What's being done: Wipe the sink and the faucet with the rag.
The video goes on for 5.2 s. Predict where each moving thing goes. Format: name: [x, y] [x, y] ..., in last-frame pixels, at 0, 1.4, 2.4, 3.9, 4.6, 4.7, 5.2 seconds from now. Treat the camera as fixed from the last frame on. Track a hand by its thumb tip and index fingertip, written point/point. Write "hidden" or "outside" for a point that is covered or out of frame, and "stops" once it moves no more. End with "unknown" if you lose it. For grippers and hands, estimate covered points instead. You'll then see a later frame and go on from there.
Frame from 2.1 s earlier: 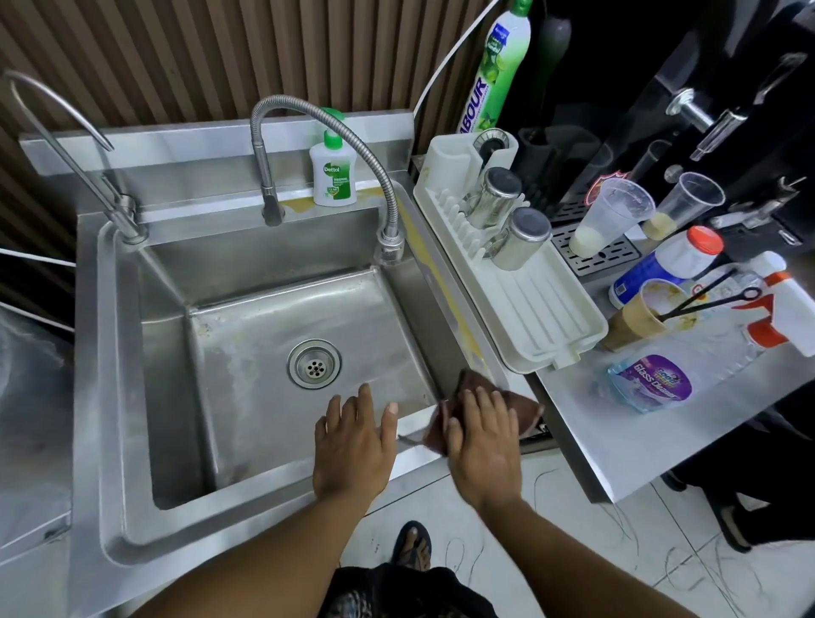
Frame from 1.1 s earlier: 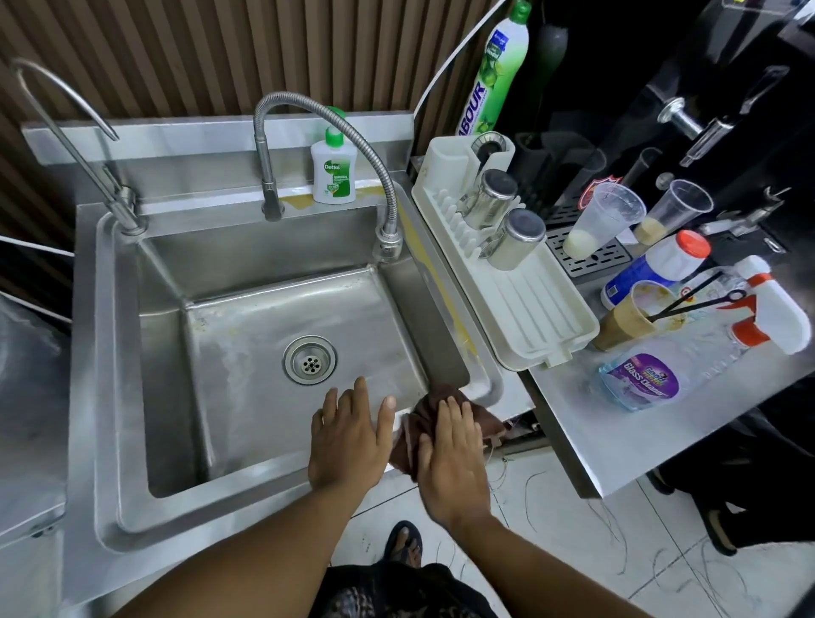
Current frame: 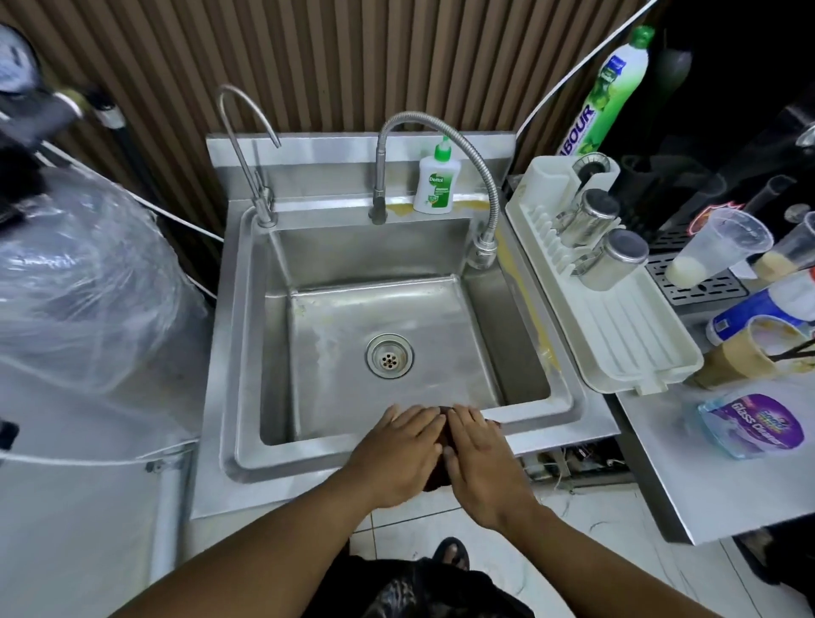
brown rag: [443, 446] [552, 424] [572, 390] [539, 322] [533, 306] [536, 318] [531, 302]
flexible metal gooseneck faucet: [448, 131] [448, 131] [448, 131] [393, 163] [374, 165] stops
left hand: [441, 440]/[444, 411] [556, 416]/[532, 399] [515, 251]/[460, 227] [411, 277]/[383, 260] [427, 228]/[416, 245] [426, 226]/[402, 231] [401, 170]/[366, 167]
right hand: [451, 445]/[452, 412] [567, 428]/[561, 413] [541, 419]/[546, 395] [529, 344]/[535, 309] [525, 331]/[529, 296] [529, 345]/[535, 308] [525, 332]/[532, 289]

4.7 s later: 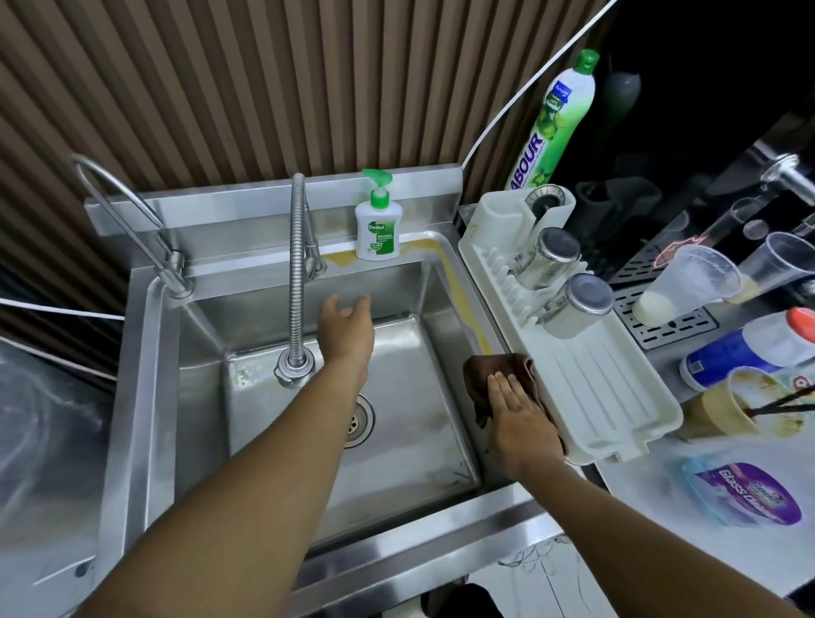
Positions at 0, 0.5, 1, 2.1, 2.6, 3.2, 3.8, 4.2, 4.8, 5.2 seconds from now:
brown rag: [500, 381] [493, 362] [506, 386] [479, 332] [467, 301] [461, 293] [478, 330] [469, 311] [454, 281] [445, 281]
flexible metal gooseneck faucet: [297, 229] [297, 229] [269, 209] [253, 207] [256, 209] [253, 217] [251, 214] [239, 210] [237, 212] [244, 217]
left hand: [363, 295]/[338, 296] [329, 227]/[288, 225] [311, 217]/[307, 220] [310, 224]/[309, 236] stops
right hand: [495, 415]/[499, 369] [490, 397]/[493, 347] [493, 440]/[494, 383] [474, 363]/[473, 321] [453, 333]/[464, 293] [448, 323]/[453, 295] [467, 367]/[468, 336] [459, 345]/[462, 306] [439, 305]/[439, 268] [435, 315]/[431, 293]

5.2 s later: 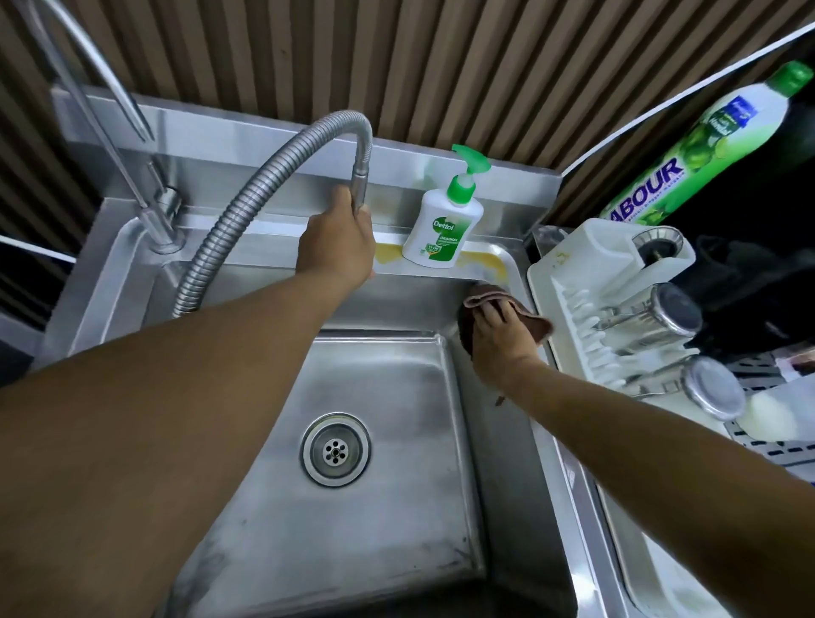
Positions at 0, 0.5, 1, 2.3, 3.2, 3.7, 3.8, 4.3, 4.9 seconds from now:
brown rag: [502, 312] [495, 355] [520, 498] [575, 457] [584, 499] [522, 296] [535, 339] [520, 290] [516, 279]
flexible metal gooseneck faucet: [279, 166] [273, 166] [269, 163] [268, 156] [287, 130] [266, 145] [271, 147] [271, 148] [282, 148]
right hand: [480, 352]/[478, 322] [482, 405]/[470, 377] [535, 545]/[541, 513] [523, 500]/[540, 490] [536, 545]/[552, 475] [492, 320]/[500, 276] [505, 369]/[512, 321] [490, 316]/[504, 277] [481, 310]/[509, 264]

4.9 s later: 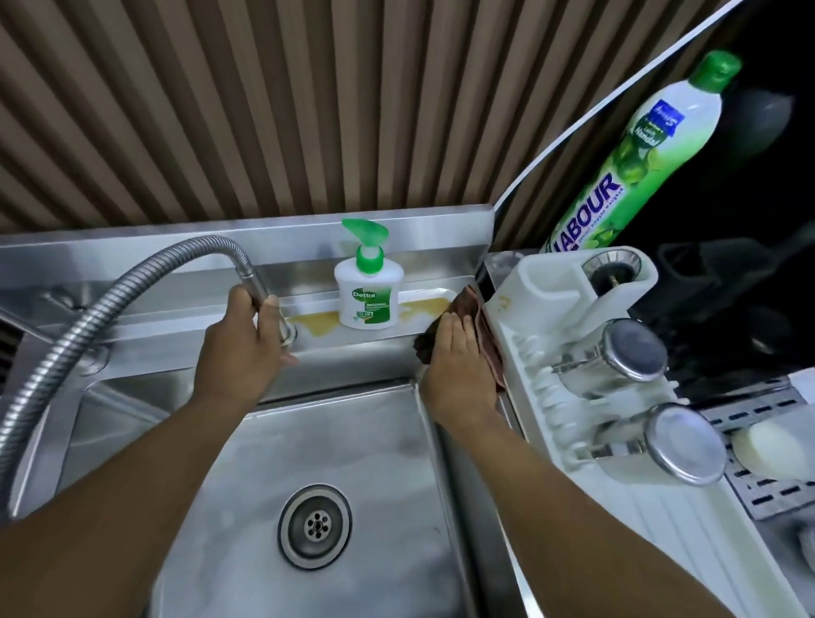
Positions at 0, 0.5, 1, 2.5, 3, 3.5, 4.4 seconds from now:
brown rag: [465, 326] [476, 340] [469, 308] [321, 232] [374, 233] [468, 221] [398, 294]
white Dettol soap bottle with green pump: [368, 288] [368, 288] [339, 291] [251, 342] stops
left hand: [276, 295]/[267, 312] [388, 318]/[323, 262] [363, 295]/[330, 278] [272, 343]/[238, 331] [268, 346]/[232, 333] [269, 346]/[234, 330] [265, 342]/[233, 326]
right hand: [432, 366]/[455, 311] [433, 385]/[460, 326] [432, 321]/[457, 272] [323, 280]/[310, 212] [359, 280]/[359, 211] [434, 232]/[488, 218] [390, 329]/[388, 293]

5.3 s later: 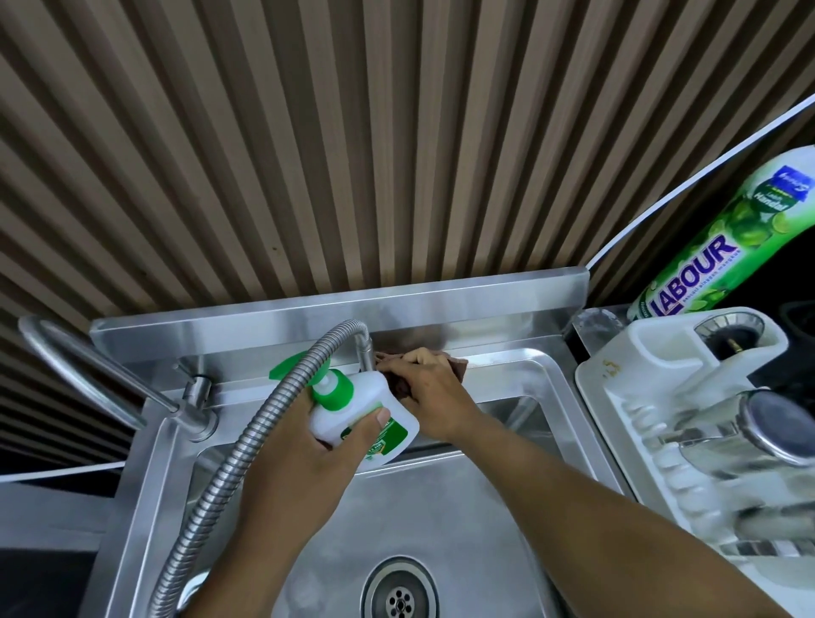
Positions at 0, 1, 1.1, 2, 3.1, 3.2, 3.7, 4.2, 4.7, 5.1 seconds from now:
brown rag: [420, 370] [448, 379] [490, 374] [543, 366] [552, 361] [552, 362] [487, 384] [530, 362] [454, 378] [432, 378]
white Dettol soap bottle with green pump: [358, 413] [347, 433] [346, 433] [353, 433] [357, 433] [357, 433] [352, 427] stops
left hand: [382, 416]/[347, 394] [376, 440]/[353, 415] [373, 438]/[352, 419] [381, 438]/[363, 415] [392, 442]/[367, 403] [385, 443]/[366, 416] [381, 437]/[360, 404] [382, 443]/[359, 410] [375, 444]/[355, 420] [374, 443]/[356, 420]
right hand: [391, 398]/[376, 366] [425, 412]/[411, 387] [466, 402]/[454, 379] [499, 359]/[537, 339] [505, 340]/[559, 336] [507, 340]/[561, 335] [438, 388]/[477, 363] [486, 354]/[538, 343] [418, 390]/[425, 360] [389, 392]/[375, 369]

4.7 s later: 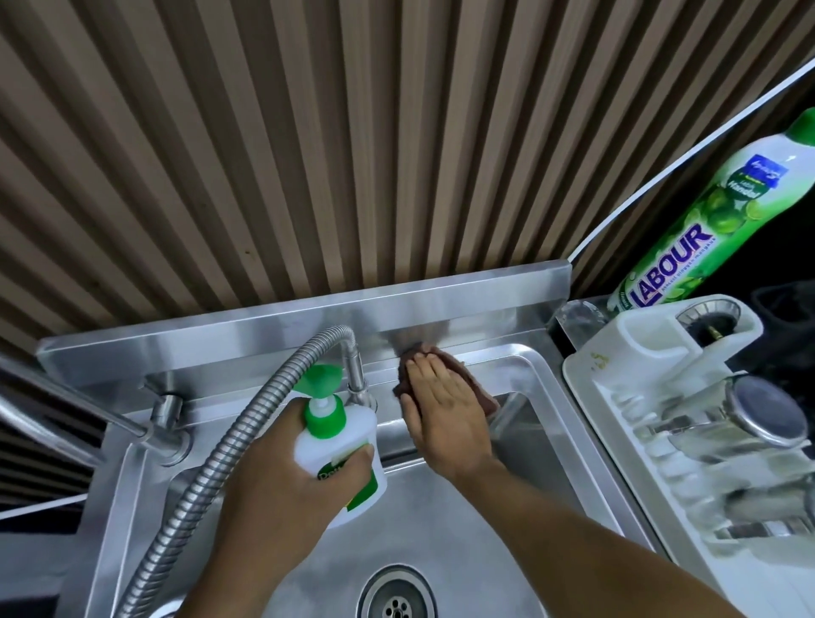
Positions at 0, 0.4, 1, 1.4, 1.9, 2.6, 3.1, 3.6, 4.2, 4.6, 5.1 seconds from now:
brown rag: [443, 378] [421, 381] [506, 366] [534, 368] [423, 389] [473, 373] [499, 365] [477, 386] [528, 373] [449, 379] [485, 396]
white Dettol soap bottle with green pump: [336, 447] [338, 445] [343, 442] [343, 442] [339, 447] [345, 447] [348, 444] [346, 446] [350, 447] [345, 456] [339, 469]
left hand: [368, 455]/[346, 432] [367, 454]/[346, 432] [375, 450]/[353, 406] [378, 450]/[351, 410] [369, 453]/[347, 413] [378, 453]/[354, 420] [375, 456]/[365, 412] [376, 458]/[356, 429] [383, 462]/[363, 421] [375, 471]/[354, 441] [371, 481]/[354, 435]
right hand: [407, 394]/[412, 362] [377, 398]/[361, 375] [463, 359]/[507, 341] [503, 338]/[548, 328] [403, 426]/[391, 381] [439, 378]/[468, 347] [462, 362]/[508, 338] [439, 393]/[478, 373] [502, 340]/[550, 331] [412, 387]/[424, 356] [457, 403]/[499, 378]

